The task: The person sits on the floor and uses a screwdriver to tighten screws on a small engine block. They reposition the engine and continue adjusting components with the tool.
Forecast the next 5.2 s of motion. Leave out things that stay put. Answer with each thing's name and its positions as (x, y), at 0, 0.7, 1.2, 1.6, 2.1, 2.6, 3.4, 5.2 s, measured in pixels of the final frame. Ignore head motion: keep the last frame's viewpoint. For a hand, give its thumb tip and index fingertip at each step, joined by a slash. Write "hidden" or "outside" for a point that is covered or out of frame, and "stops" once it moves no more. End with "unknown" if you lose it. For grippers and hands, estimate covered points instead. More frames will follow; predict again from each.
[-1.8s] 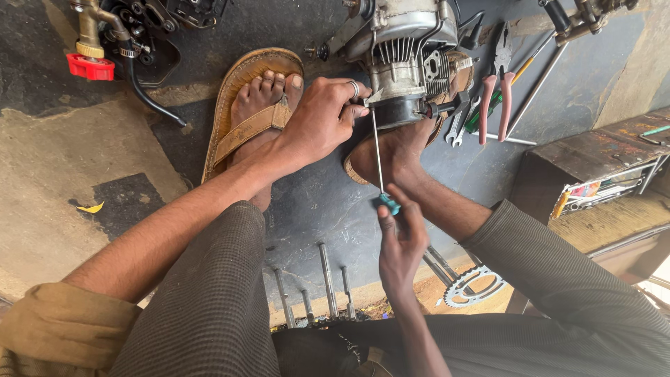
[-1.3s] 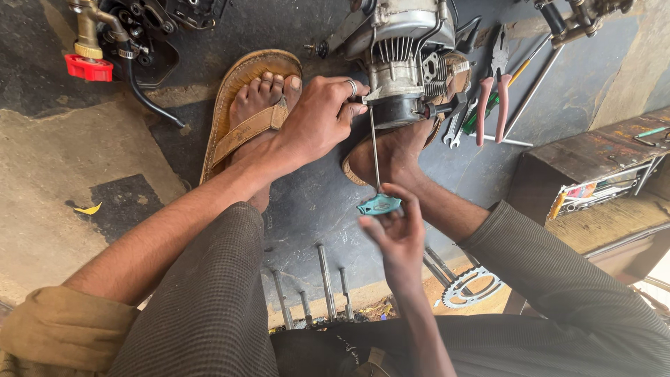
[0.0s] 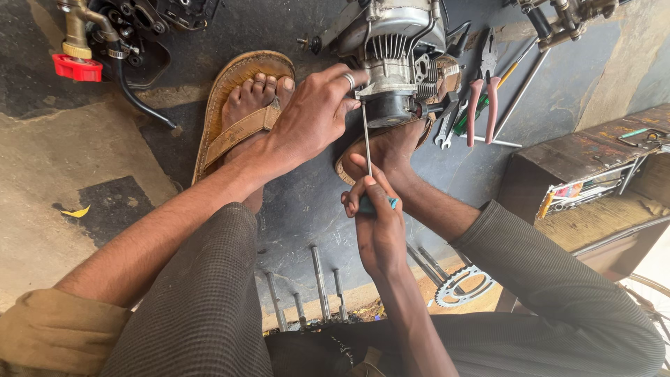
T-handle screwdriver with teal grip: (368, 162) (373, 162) (372, 144) (371, 161) (361, 156) (370, 153) (465, 218) hidden
small silver engine block: (396, 52) (397, 55) (397, 53) (400, 54) (398, 60) (406, 50) (428, 41) outside
left hand: (352, 105)/(364, 79) (355, 105)/(368, 87) (354, 105)/(365, 89) (363, 108)/(367, 90) (362, 98)/(369, 83) (368, 96)/(371, 79) (389, 66)/(394, 51) outside
right hand: (373, 177)/(355, 157) (374, 181)/(380, 147) (385, 199)/(382, 142) (363, 169)/(372, 158) (365, 160)/(354, 169) (370, 159)/(361, 171) (459, 230)/(444, 228) unknown

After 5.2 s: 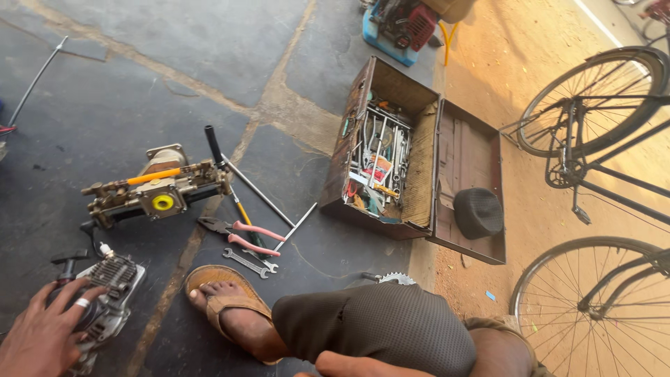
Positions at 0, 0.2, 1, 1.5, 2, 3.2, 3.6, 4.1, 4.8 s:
T-handle screwdriver with teal grip: hidden hidden outside outside outside outside (198, 286) (191, 285) (85, 275)
small silver engine block: (99, 302) (93, 311) (103, 302) (116, 299) (114, 304) (146, 305) (161, 298) (159, 301) (89, 323)
left hand: (80, 340)/(103, 289) (70, 349)/(93, 295) outside/(75, 330) (148, 312)/(126, 259) (140, 322)/(107, 295) (197, 321)/(192, 308) (212, 317)/(211, 302) (165, 308)/(114, 308) (92, 340)/(45, 363)

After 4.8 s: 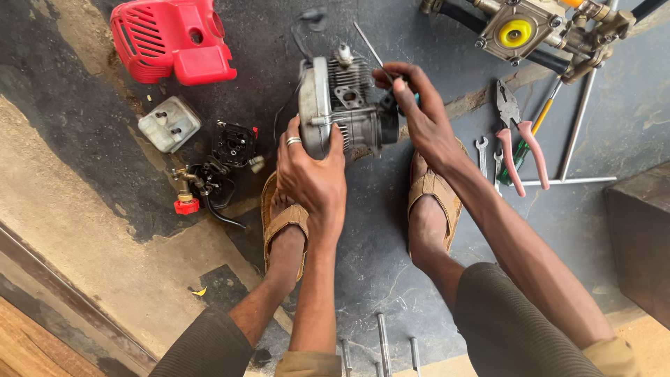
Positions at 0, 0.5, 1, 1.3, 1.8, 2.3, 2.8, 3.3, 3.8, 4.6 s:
T-handle screwdriver with teal grip: (382, 65) (439, 86) stops
black plastic intake spacer block: (215, 170) (215, 170) (215, 170) (215, 170) (208, 170) (270, 221) (337, 195) (336, 178) (350, 184) (346, 162)
left hand: (336, 128)/(302, 118) (335, 127)/(282, 98) (208, 198)/(222, 149) (192, 213)/(166, 165) (219, 177)/(194, 152) (251, 255)/(270, 185) (303, 221)/(326, 165) (315, 195)/(323, 155) (319, 197)/(325, 168) (320, 170)/(330, 141)
right hand: (402, 83)/(389, 69) (443, 104)/(442, 90) (446, 138)/(452, 112) (420, 168)/(421, 143) (413, 188)/(412, 163) (359, 217)/(350, 183) (368, 213)/(362, 166) (364, 203)/(353, 159) (384, 188)/(378, 162) (379, 186)/(374, 150)

